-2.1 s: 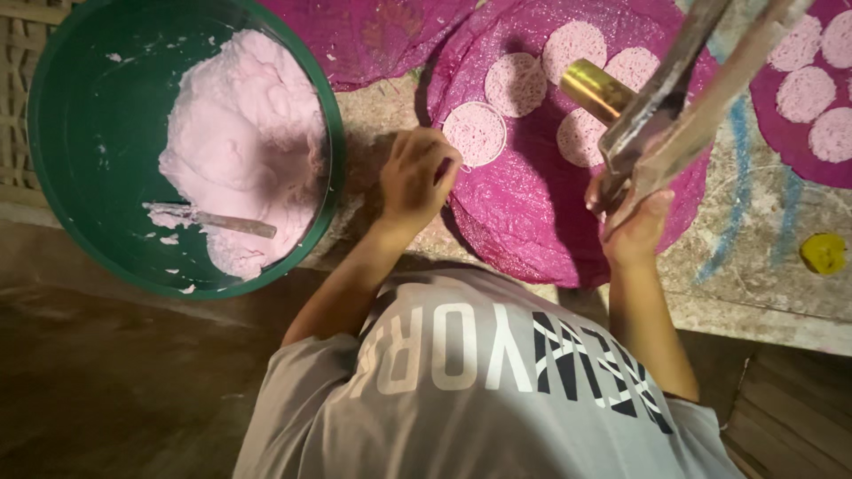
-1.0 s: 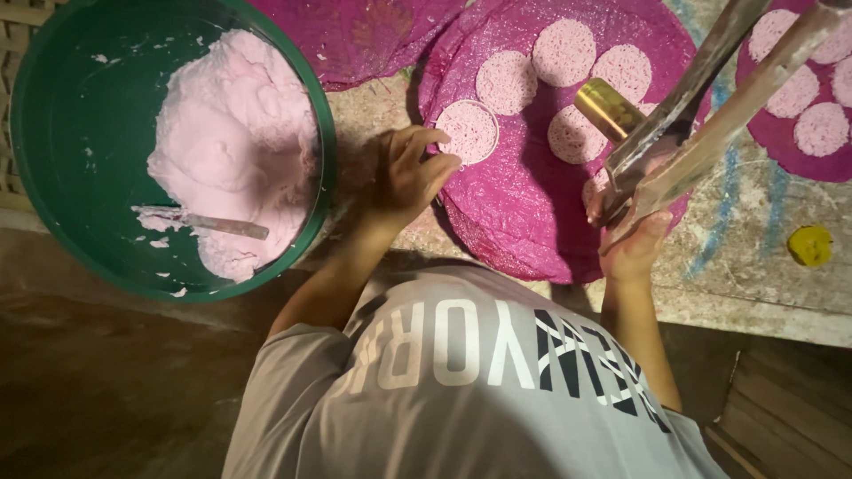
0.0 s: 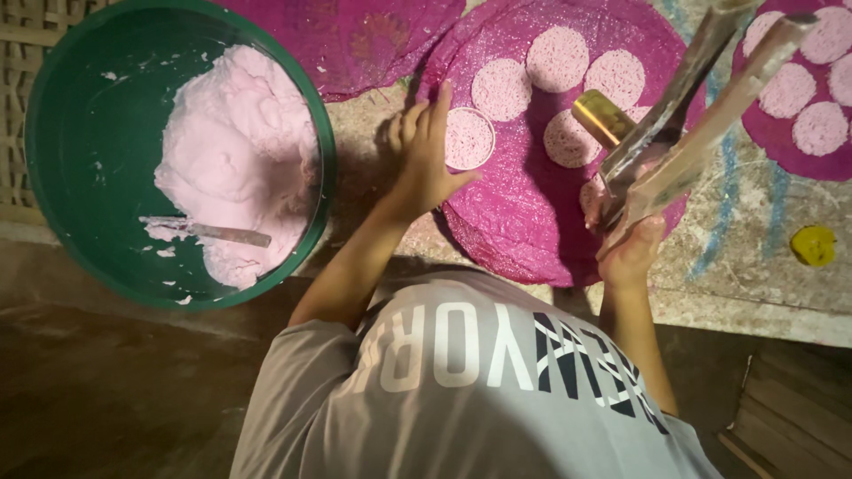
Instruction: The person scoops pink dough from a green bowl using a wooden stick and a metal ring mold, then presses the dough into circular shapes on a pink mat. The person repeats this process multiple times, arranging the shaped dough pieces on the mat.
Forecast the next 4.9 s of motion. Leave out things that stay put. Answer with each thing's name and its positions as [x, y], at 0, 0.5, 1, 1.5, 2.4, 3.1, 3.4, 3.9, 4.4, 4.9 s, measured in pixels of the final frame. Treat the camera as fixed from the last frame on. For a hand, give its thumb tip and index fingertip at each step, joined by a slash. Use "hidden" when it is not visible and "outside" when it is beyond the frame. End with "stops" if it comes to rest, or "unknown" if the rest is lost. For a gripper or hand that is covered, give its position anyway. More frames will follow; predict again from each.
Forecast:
wooden dough press with brass nozzle: [655, 157] [652, 165] [680, 189] [586, 165] [717, 233] [690, 230] [690, 230] [690, 230] [690, 230] [695, 215]
white ring mold: [465, 138] [467, 131] [517, 163] [512, 175] [460, 204] [515, 188] [393, 174] [31, 243] [382, 177] [517, 159]
left hand: [478, 174]/[443, 88] [487, 170]/[432, 83] [523, 202]/[508, 115] [511, 64]/[563, 51] [448, 232]/[452, 231] [487, 229]/[497, 221] [386, 216]/[391, 210] [105, 278]/[100, 279] [379, 227]/[377, 221] [489, 189]/[511, 182]
right hand: [661, 227]/[631, 172] [660, 233]/[638, 179] [688, 253]/[640, 203] [639, 185]/[617, 224] [694, 269]/[719, 285] [550, 218]/[525, 180] [460, 209]/[421, 188] [228, 197]/[205, 157] [538, 115]/[594, 58] [663, 258]/[716, 254]

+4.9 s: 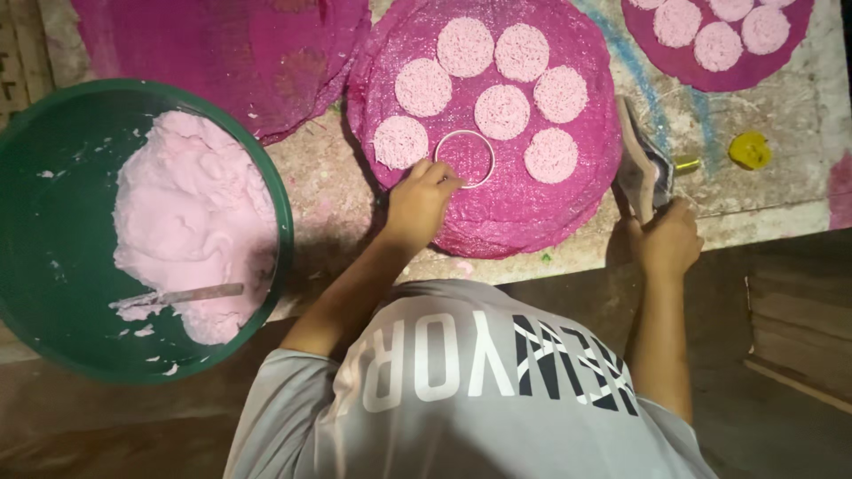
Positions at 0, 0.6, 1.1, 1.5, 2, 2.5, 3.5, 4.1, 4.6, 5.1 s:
wooden dough press with brass nozzle: [646, 170] [533, 153] [476, 126] [496, 117] [482, 131] [443, 168] outside [37, 386] [38, 383] [19, 415]
wooden scooping stick: [186, 295] [186, 295] [186, 295] [186, 295] [186, 295] [186, 295] hidden [181, 297] [238, 356] [57, 427]
left hand: [445, 194]/[464, 182] [400, 46]/[477, 39] [334, 61]/[378, 81] [372, 57]/[404, 81] [358, 68]/[393, 88] [438, 165]/[456, 180] outside [63, 359]/[8, 371] [62, 358]/outside [30, 396]/outside
right hand: [629, 218]/[675, 202] [588, 179]/[576, 221] [520, 128]/[545, 173] [534, 118]/[550, 144] [522, 129]/[543, 161] [522, 217]/[556, 148] [32, 337]/outside [213, 299]/[203, 287] [278, 361]/[251, 341] [102, 405]/[71, 383]

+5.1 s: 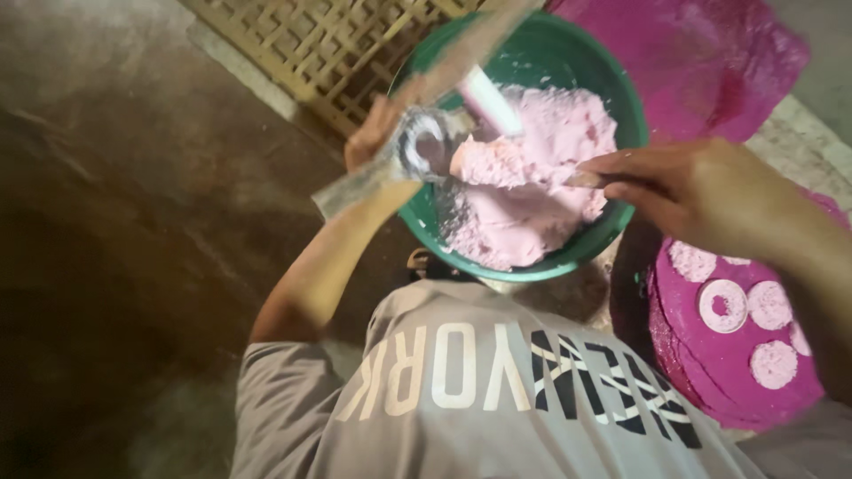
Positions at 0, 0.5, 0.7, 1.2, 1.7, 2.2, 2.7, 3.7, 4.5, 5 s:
wooden dough press with brass nozzle: [426, 133] [471, 161] [490, 162] [462, 125] [478, 95] [498, 94] [748, 317] [815, 352] [795, 346] [830, 361]
wooden scooping stick: [552, 176] [554, 190] [552, 181] [541, 98] [535, 155] [482, 184] [435, 210] stops
left hand: [440, 131]/[422, 89] [489, 185]/[488, 134] [498, 184]/[506, 124] [490, 131]/[482, 76] [490, 122]/[488, 58] [509, 136]/[510, 131] [670, 321]/[699, 302] [795, 221]/[816, 251] [740, 253]/[744, 280] [691, 324]/[716, 310]
right hand: [601, 194]/[580, 164] [625, 226]/[617, 215] [602, 213]/[603, 206] [580, 171]/[576, 129] [544, 167]/[548, 135] [561, 220]/[582, 159] outside [851, 410]/[776, 427] outside/[775, 392] outside/[808, 377]

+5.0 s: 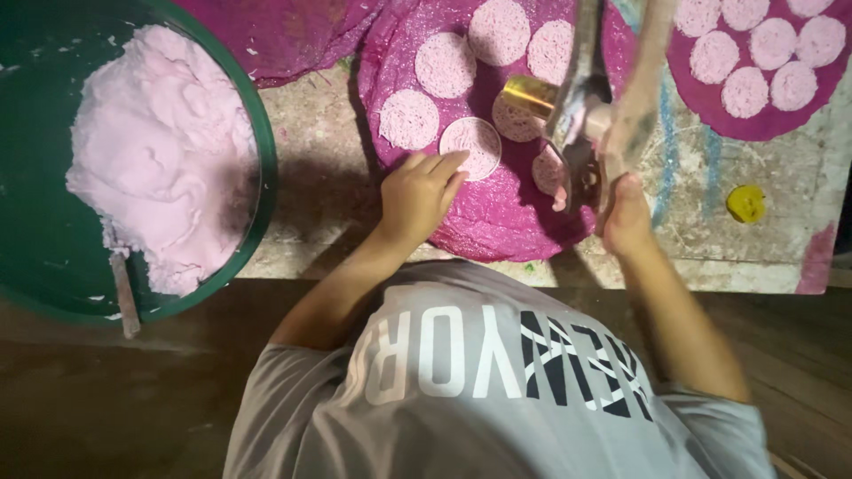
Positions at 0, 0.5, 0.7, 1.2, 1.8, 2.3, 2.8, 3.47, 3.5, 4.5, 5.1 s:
wooden dough press with brass nozzle: [592, 117] [671, 166] [684, 173] [699, 185] [674, 161] [638, 133] [601, 121] [427, 125] [426, 125] [443, 115] [414, 110]
white ring mold: [470, 149] [473, 151] [474, 150] [510, 197] [489, 193] [414, 145] [414, 143] [402, 157] stops
left hand: [461, 176]/[468, 148] [482, 191]/[465, 104] [482, 190]/[463, 101] [508, 232]/[514, 146] [385, 161]/[356, 120] [399, 136]/[387, 116] [393, 117]/[380, 106] [263, 64]/[302, 79] [262, 66]/[300, 80] [307, 56]/[332, 69] [267, 37]/[310, 47]
right hand: [634, 178]/[594, 139] [684, 239]/[636, 179] [691, 247]/[657, 183] [703, 258]/[662, 200] [690, 233]/[621, 189] [654, 214]/[594, 177] [631, 195]/[582, 147] [472, 140]/[499, 168] [467, 142]/[492, 168] [479, 122]/[513, 159] [453, 128]/[462, 145]

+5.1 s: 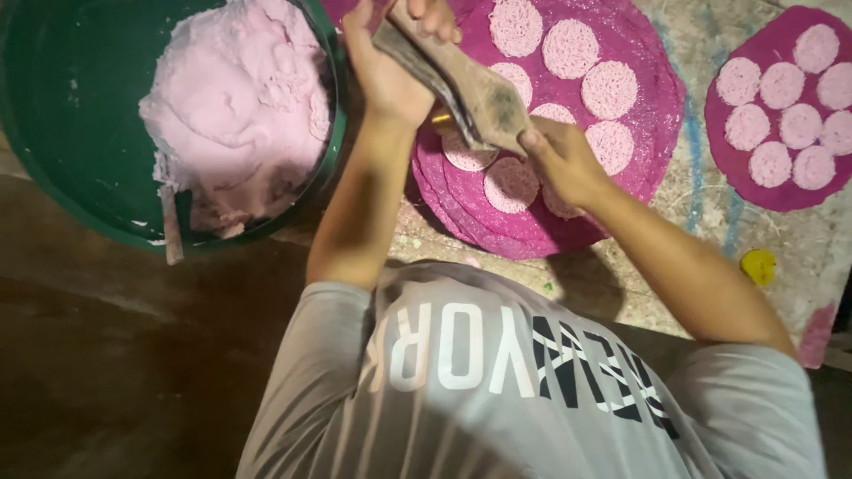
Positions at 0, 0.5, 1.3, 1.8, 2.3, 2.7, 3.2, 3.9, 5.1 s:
wooden dough press with brass nozzle: [483, 106] [648, 136] outside outside outside outside outside outside [784, 102]
white ring mold: [469, 144] [472, 142] [399, 218] [426, 208] [426, 208] [426, 208] [426, 208] hidden [520, 176]
pink mat with dough rounds: [549, 122] [549, 122] [549, 122] [591, 133] [609, 139] [707, 174] outside [824, 258] [824, 258]
stack of round pink mats: hidden hidden hidden hidden hidden [611, 177] [611, 177] [596, 139] [570, 107]
left hand: [373, 8]/[410, 25] [478, 179]/[474, 90] [408, 243]/[398, 179] [477, 111]/[489, 84] [507, 79]/[525, 51] [631, 76]/[684, 33] [784, 182]/[850, 169] [534, 134]/[548, 100] [493, 171]/[488, 162]
right hand: [523, 127]/[520, 149] [677, 201]/[617, 172] [409, 28]/[411, 0] [695, 160]/[706, 150] [708, 159]/[717, 158] [790, 176]/[793, 175] outside [718, 144]/[740, 123] [727, 189]/[756, 152]

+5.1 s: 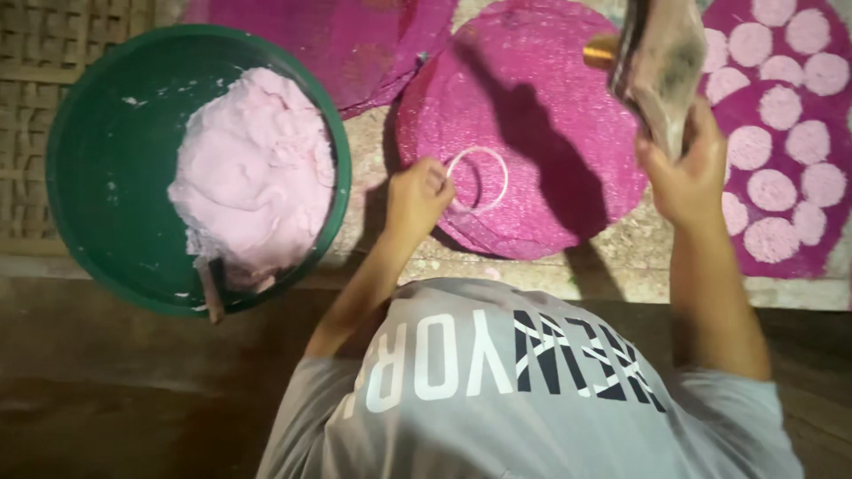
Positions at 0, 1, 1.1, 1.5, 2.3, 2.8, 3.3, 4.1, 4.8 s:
wooden dough press with brass nozzle: [659, 60] [566, 333] [547, 341] [417, 375] [30, 308] [43, 283] [59, 278] [197, 236] [115, 268]
white ring mold: [475, 181] [472, 159] [472, 159] [472, 159] [472, 159] [472, 159] [472, 159] hidden hidden
wooden scooping stick: [208, 282] [208, 282] [208, 282] [208, 282] [168, 293] [121, 256] [268, 235] [163, 253] [157, 263]
left hand: [450, 182]/[443, 176] [558, 334]/[565, 302] [534, 348]/[542, 317] [347, 330]/[346, 346] [78, 302]/[69, 300] [64, 273]/[24, 282] [90, 266]/[2, 261] [237, 241]/[212, 211] [162, 258]/[62, 211]
right hand: [644, 143]/[657, 106] [595, 271]/[570, 252] [586, 304]/[552, 274] [512, 372]/[506, 335] [204, 300]/[206, 293] [158, 252]/[150, 235] [308, 211]/[288, 210] [217, 248]/[180, 236] [231, 240]/[226, 219]

